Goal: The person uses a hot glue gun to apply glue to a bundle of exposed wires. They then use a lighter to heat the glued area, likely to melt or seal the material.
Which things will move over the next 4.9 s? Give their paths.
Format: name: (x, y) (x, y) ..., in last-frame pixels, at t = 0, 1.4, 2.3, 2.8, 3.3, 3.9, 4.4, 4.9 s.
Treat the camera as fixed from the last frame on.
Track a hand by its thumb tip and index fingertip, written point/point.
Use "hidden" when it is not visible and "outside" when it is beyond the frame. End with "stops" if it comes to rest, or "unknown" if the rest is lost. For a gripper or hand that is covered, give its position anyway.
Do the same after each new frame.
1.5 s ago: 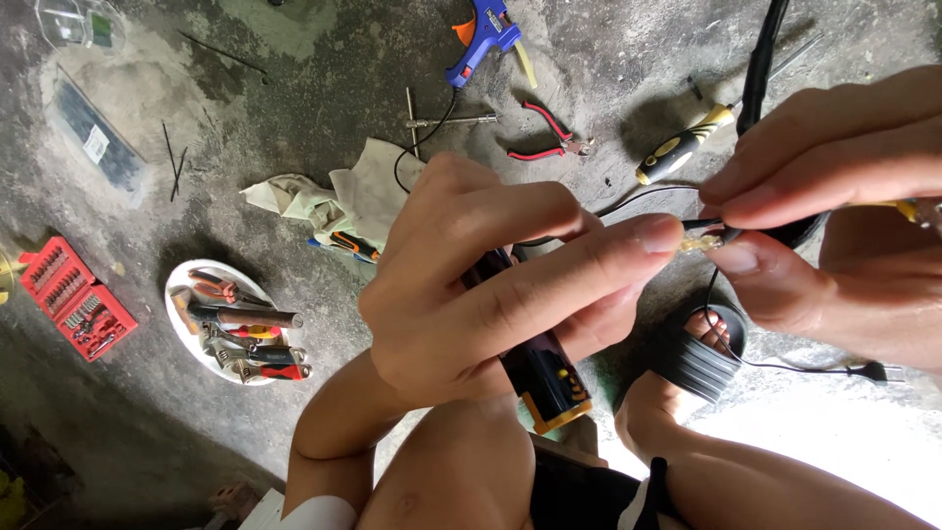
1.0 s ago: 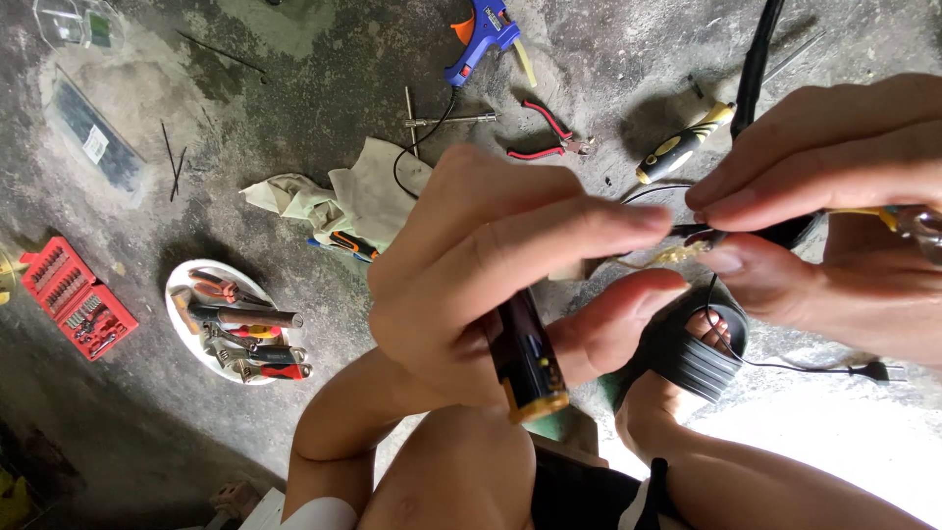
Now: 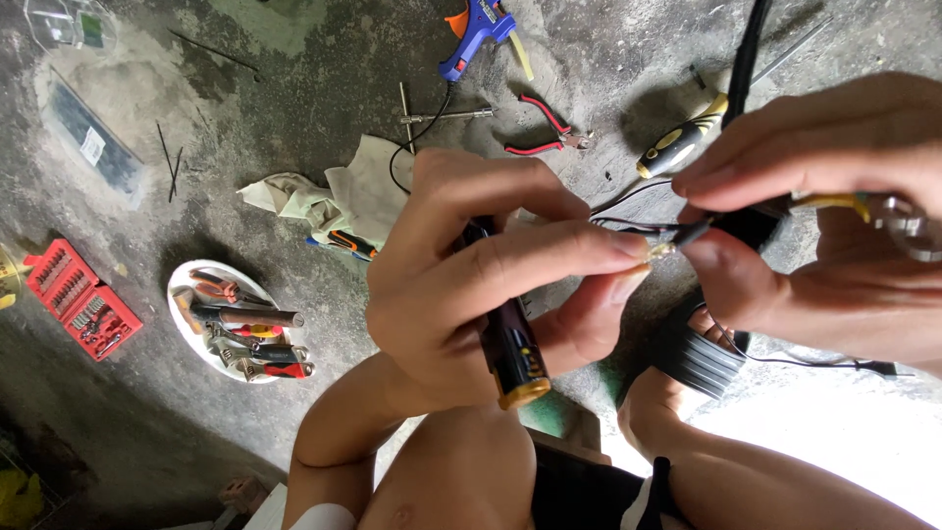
black and gold lighter: (500, 317) (534, 330) (535, 337) (545, 332) (547, 336) (558, 348) (555, 349) (544, 342)
wire harness with white connector: (704, 227) (701, 244) (694, 248) (684, 254) (682, 257) (681, 267) (682, 265) (687, 248)
left hand: (642, 258)/(629, 240) (661, 291)/(642, 250) (658, 265)/(632, 241) (651, 266)/(631, 242) (644, 260)/(624, 243) (664, 304)/(635, 246) (655, 277)/(631, 258) (642, 273)/(625, 230)
right hand: (690, 259)/(688, 203) (686, 272)/(700, 231) (667, 261)/(693, 222) (669, 286)/(683, 232) (656, 285)/(682, 231) (666, 292)/(670, 242) (668, 295)/(672, 251) (672, 270)/(683, 235)

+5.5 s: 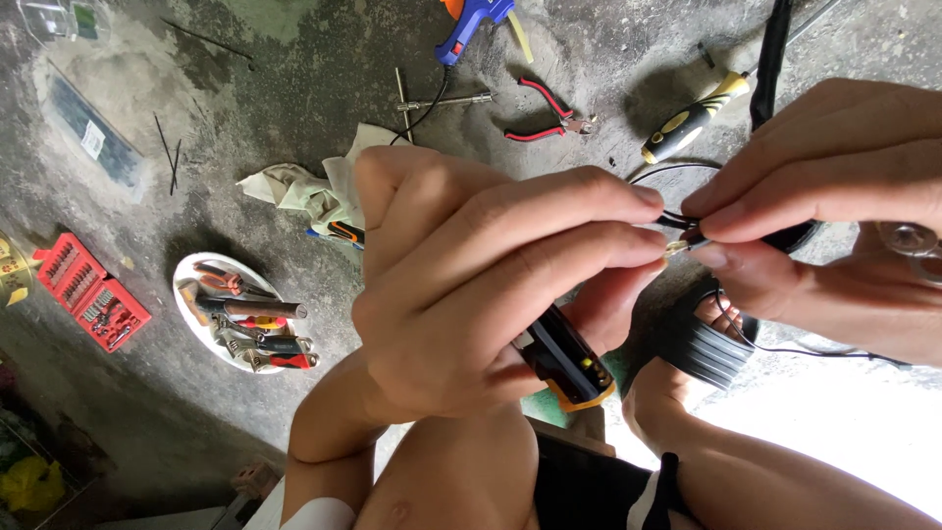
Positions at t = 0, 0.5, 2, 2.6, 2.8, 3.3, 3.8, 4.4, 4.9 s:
black and gold lighter: (542, 333) (576, 351) (558, 158) (680, 170) (664, 168) (554, 136) (524, 164) (517, 155) (506, 150)
wire harness with white connector: (712, 236) (714, 234) (754, 252) (754, 209) (732, 184) (596, 146) (544, 165) (546, 158) (548, 154)
left hand: (665, 253)/(650, 234) (664, 267)/(658, 231) (578, 150)/(576, 135) (698, 131)/(563, 191) (725, 112)/(605, 213) (549, 92)/(582, 174) (502, 119)/(550, 190) (504, 113)/(543, 162) (487, 112)/(524, 160)
right hand: (691, 251)/(709, 222) (687, 263)/(688, 212) (746, 267)/(788, 221) (763, 210)/(785, 172) (739, 190)/(755, 145) (610, 163)/(607, 141) (553, 174)/(552, 155) (558, 168)/(558, 141) (559, 161)/(558, 143)

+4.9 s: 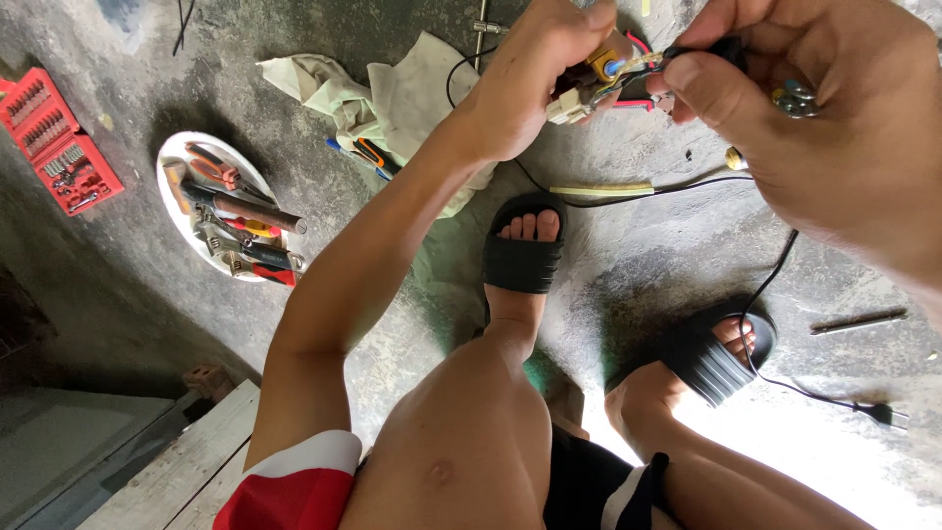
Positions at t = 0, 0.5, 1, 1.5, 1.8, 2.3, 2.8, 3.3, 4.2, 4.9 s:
black and gold lighter: (596, 65) (578, 54) (533, 123) (556, 144) (553, 168) (544, 173) (545, 183) (549, 188) (552, 188) (556, 207)
wire harness with white connector: (671, 57) (665, 66) (698, 79) (705, 83) (714, 85) (723, 98) (724, 104) (724, 107) (716, 117) (715, 128)
left hand: (597, 10)/(607, 86) (581, 33)/(609, 81) (616, 98)/(588, 45) (640, 93)/(632, 60) (651, 111)/(633, 68) (657, 131)/(630, 73) (662, 142)/(642, 88) (662, 133)/(648, 87) (640, 145)/(652, 109) (649, 160)/(660, 130)
right hand: (681, 68)/(687, 47) (673, 75)/(680, 62) (708, 91)/(716, 62) (714, 100)/(726, 60) (723, 96)/(740, 52) (718, 113)/(746, 58) (713, 117)/(748, 66) (716, 126)/(749, 69) (705, 137)/(732, 88) (705, 156)/(734, 112)

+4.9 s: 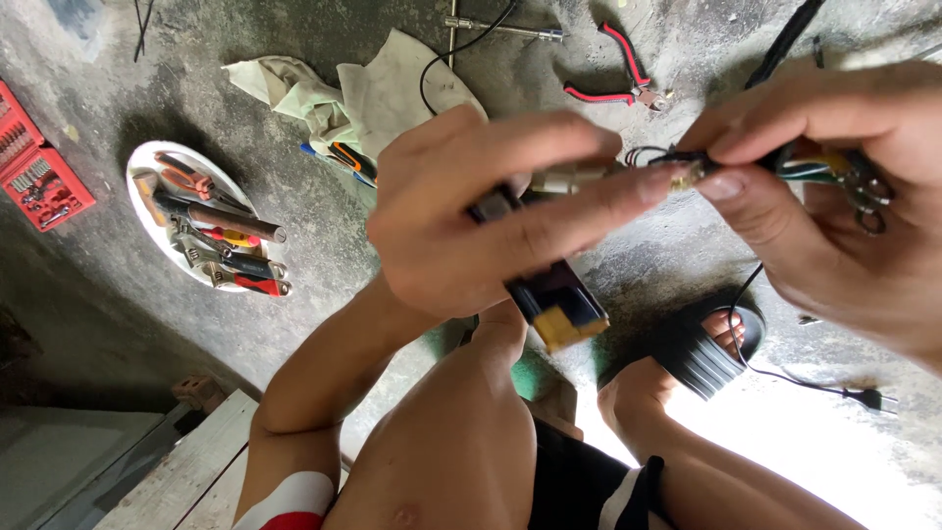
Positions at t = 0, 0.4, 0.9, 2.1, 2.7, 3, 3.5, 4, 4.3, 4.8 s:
black and gold lighter: (533, 265) (537, 301) (539, 295) (542, 290) (536, 289) (540, 289) (533, 292) (529, 285) stops
wire harness with white connector: (714, 162) (712, 192) (714, 203) (722, 202) (713, 205) (713, 198) stops
left hand: (639, 204)/(648, 187) (587, 223)/(632, 197) (658, 236)/(678, 193) (612, 218)/(680, 195) (650, 217)/(667, 195) (659, 209)/(670, 189) (670, 215)/(664, 186) (658, 216)/(652, 177) stops
right hand: (704, 181)/(735, 134) (700, 209)/(735, 174) (691, 225)/(718, 197) (690, 221)/(721, 194) (690, 233)/(710, 201) (694, 222)/(717, 186) (684, 212)/(708, 176) (695, 204)/(712, 181) (677, 206)/(702, 180) (680, 216)/(707, 177)

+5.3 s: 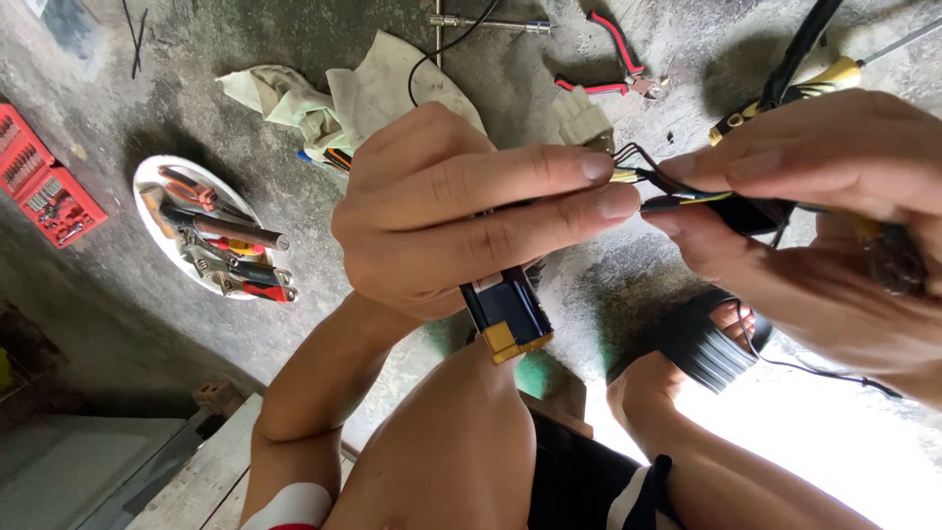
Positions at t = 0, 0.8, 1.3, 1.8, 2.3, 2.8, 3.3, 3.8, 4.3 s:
black and gold lighter: (496, 287) (531, 295) (540, 293) (540, 291) (544, 288) (532, 304) (519, 288) (514, 279) (545, 299)
wire harness with white connector: (692, 194) (708, 202) (714, 201) (717, 201) (715, 204) (702, 207) (714, 199) (706, 214) (717, 199)
left hand: (598, 227)/(611, 195) (661, 219)/(658, 187) (695, 216)/(661, 179) (691, 212)/(662, 177) (690, 219)/(658, 171) (650, 205)/(653, 181) (627, 213)/(642, 185) (612, 219)/(636, 191) (631, 246)/(661, 181)
right hand: (669, 229)/(737, 170) (689, 222)/(722, 180) (691, 226)/(716, 178) (690, 220)/(723, 174) (691, 223)/(721, 185) (682, 232)/(684, 188) (686, 224)/(740, 146) (693, 248)/(704, 163) (680, 232)/(717, 172)

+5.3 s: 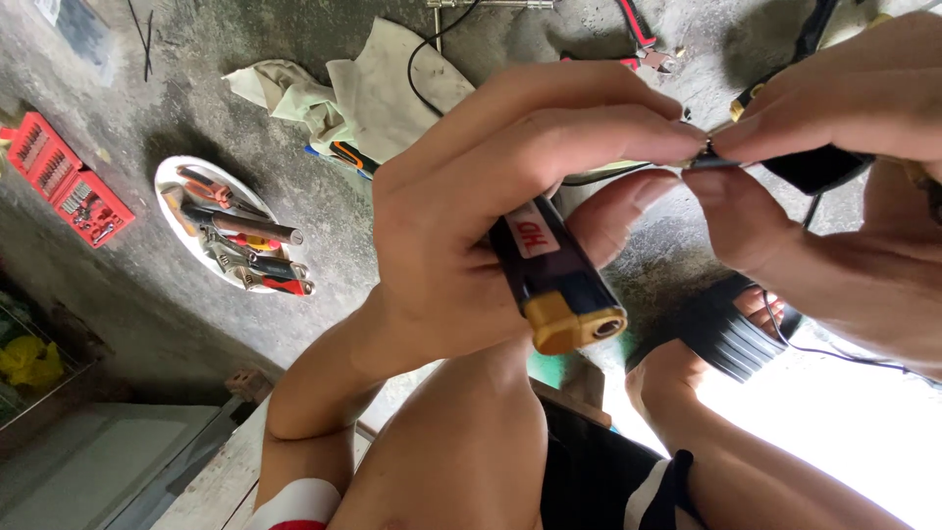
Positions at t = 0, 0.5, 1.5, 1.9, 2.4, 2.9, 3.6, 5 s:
black and gold lighter: (542, 258) (532, 261) (538, 302) (526, 295) (547, 316) (554, 322) (470, 295) (783, 184)
wire harness with white connector: (733, 158) (725, 158) (742, 165) (746, 167) (764, 155) (790, 162) (812, 135) (836, 133)
left hand: (657, 177)/(642, 150) (657, 176)/(642, 149) (621, 230)/(678, 163) (599, 226)/(666, 193) (623, 240)/(713, 174) (622, 245)/(722, 192) (615, 220)/(542, 202) (663, 148)/(707, 111)
right hand: (699, 186)/(733, 134) (692, 179)/(731, 131) (716, 207)/(747, 138) (740, 203)/(766, 145) (755, 183)/(792, 128) (794, 176)/(801, 146) (798, 145)/(826, 137) (757, 169)/(825, 81)

